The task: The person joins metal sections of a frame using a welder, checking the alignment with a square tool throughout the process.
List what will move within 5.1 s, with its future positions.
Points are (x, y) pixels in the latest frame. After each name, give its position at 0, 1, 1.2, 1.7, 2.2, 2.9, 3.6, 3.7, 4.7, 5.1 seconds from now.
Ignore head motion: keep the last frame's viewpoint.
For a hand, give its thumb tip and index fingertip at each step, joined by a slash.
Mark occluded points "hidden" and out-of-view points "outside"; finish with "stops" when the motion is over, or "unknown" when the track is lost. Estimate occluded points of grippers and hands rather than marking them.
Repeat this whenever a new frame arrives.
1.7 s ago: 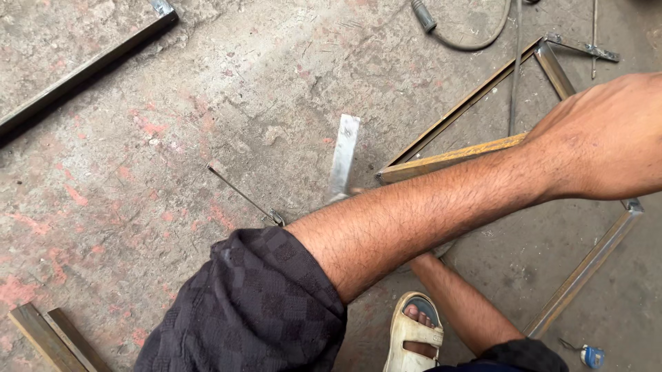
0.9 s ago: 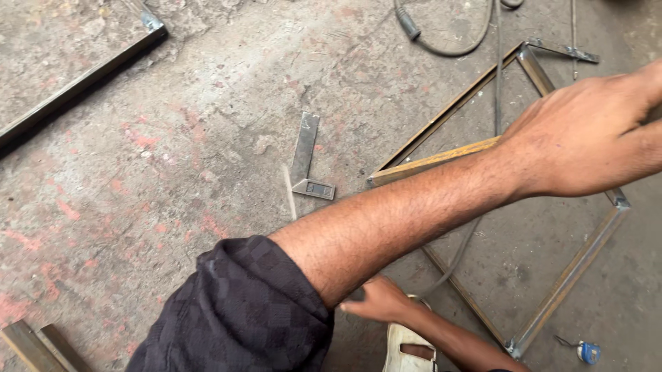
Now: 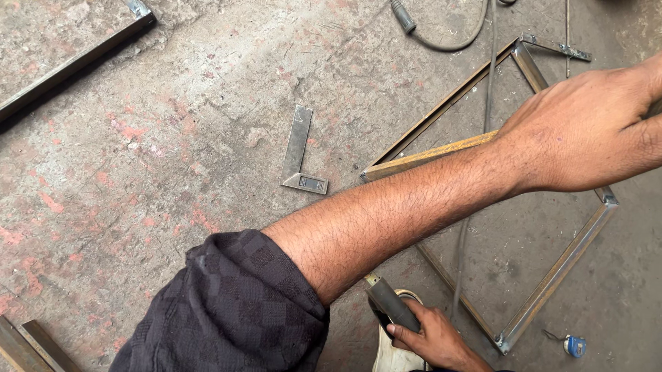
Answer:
left hand: outside outside outside outside outside/(661, 92) outside/(656, 88) outside/(654, 95) outside/(654, 97) outside/(645, 103) outside/(647, 98)

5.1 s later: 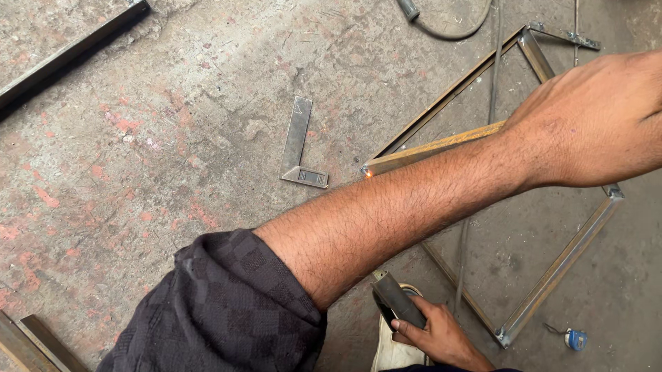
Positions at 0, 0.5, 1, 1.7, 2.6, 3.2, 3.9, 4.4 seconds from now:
steel try square: (293, 154) (293, 154) (293, 154) (293, 154) (293, 154) (293, 154) (342, 125) (352, 230)
welding electrode holder with rod and cable: (397, 300) (396, 298) (395, 299) (392, 302) (344, 272) (313, 252) stops
long rusty angle iron bar: (482, 131) (481, 133) (484, 134) (486, 134) (469, 154) (660, 49) (493, 51) (493, 51)
left hand: outside outside outside outside outside outside (617, 173)/(500, 104) outside
right hand: (395, 327)/(400, 305) (393, 326)/(401, 305) (392, 327)/(400, 304) (390, 329)/(397, 309) (304, 269)/(307, 252) (390, 259)/(385, 244) (304, 188)/(293, 162) (334, 230)/(319, 204)

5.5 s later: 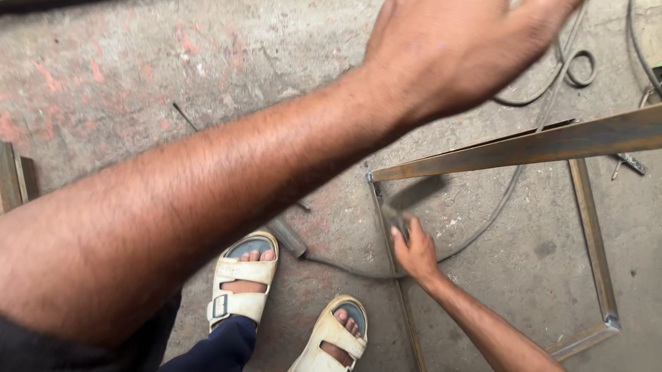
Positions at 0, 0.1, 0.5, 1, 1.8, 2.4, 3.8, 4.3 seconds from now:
steel try square: (405, 196) (398, 194) (411, 209) (434, 223) (427, 208) stops
left hand: outside outside (327, 82)/(301, 64) (539, 157)/(533, 124) (503, 130)/(499, 102) (492, 128)/(487, 102) (474, 123)/(469, 102) (473, 124)/(470, 103)
right hand: (394, 230)/(399, 214) (393, 221)/(405, 202) (402, 234)/(408, 227) (401, 238)/(408, 229) (412, 230)/(420, 230) (414, 230)/(421, 226) (417, 231)/(425, 229) (421, 232)/(427, 230)

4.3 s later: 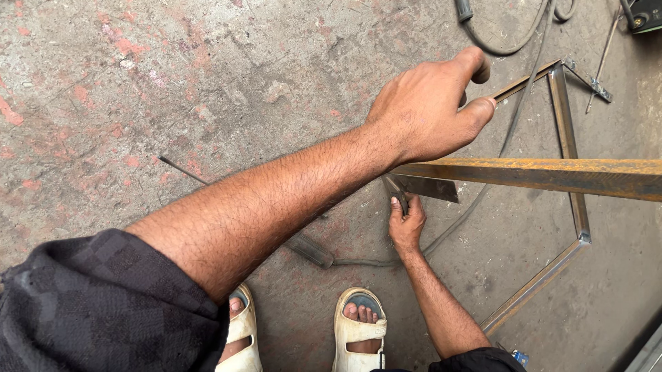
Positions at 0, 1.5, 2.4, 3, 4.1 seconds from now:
steel try square: (417, 187) (419, 187) (416, 189) (414, 188) outside
long rusty angle iron bar: (538, 175) (538, 175) (538, 175) (538, 175) (539, 141)
left hand: (484, 104)/(476, 71) (478, 105)/(470, 75) (481, 105)/(471, 79) (486, 107)/(477, 82) (633, 228)/(629, 174)
right hand: (394, 198)/(400, 195) (395, 199)/(400, 198) (393, 200)/(399, 198) (390, 200)/(395, 196) outside

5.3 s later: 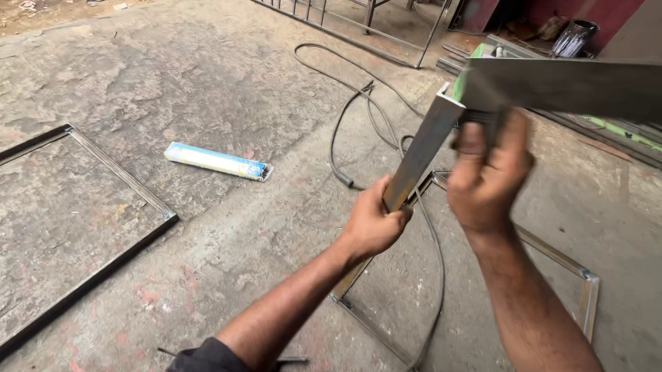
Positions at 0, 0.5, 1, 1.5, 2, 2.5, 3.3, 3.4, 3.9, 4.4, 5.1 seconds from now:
steel try square: (528, 87) (510, 120) (494, 199) (406, 278) (405, 282) (408, 282) (409, 282) (410, 283) (409, 282) (409, 282) (402, 281)
long rusty angle iron bar: (394, 198) (396, 200) (409, 182) (427, 207) stops
left hand: (410, 206)/(408, 183) (408, 210)/(406, 191) (420, 199)/(397, 165) (350, 189)/(338, 183) (286, 207)/(279, 209) (301, 204)/(297, 205) (313, 201)/(308, 201) (313, 201)/(309, 201) (314, 203)/(309, 203) (315, 203)/(311, 202) (324, 201)/(319, 200)
right hand: (473, 119)/(477, 104) (449, 152)/(457, 132) (453, 218)/(460, 214) (405, 299)/(409, 291) (402, 299)/(409, 295) (403, 298)/(408, 292) (405, 299)/(409, 293) (406, 299)/(410, 292) (406, 300)/(409, 294) (405, 299)/(409, 293) (399, 300)/(404, 293)

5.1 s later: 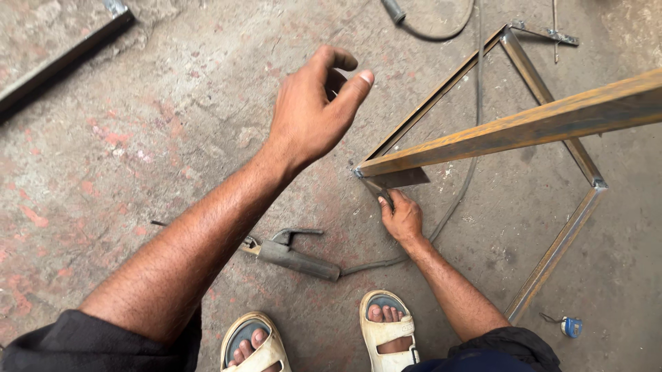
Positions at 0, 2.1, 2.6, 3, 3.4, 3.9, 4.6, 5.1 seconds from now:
steel try square: (391, 180) hidden outside outside outside outside outside (597, 245)
long rusty angle iron bar: (512, 132) hidden (509, 125) (505, 128) (545, 128) (544, 129) (537, 117) (545, 111)
left hand: (366, 76)/(349, 65) (585, 110)/(563, 98) (521, 157)/(526, 139) (523, 156)/(530, 134) (555, 151)/(568, 125) (547, 142)/(566, 114) (536, 132)/(575, 92) (546, 129)/(585, 74)
right hand: (381, 199)/(388, 192) outside/(633, 178) outside outside outside outside/(652, 254) outside (553, 246)/(566, 236)

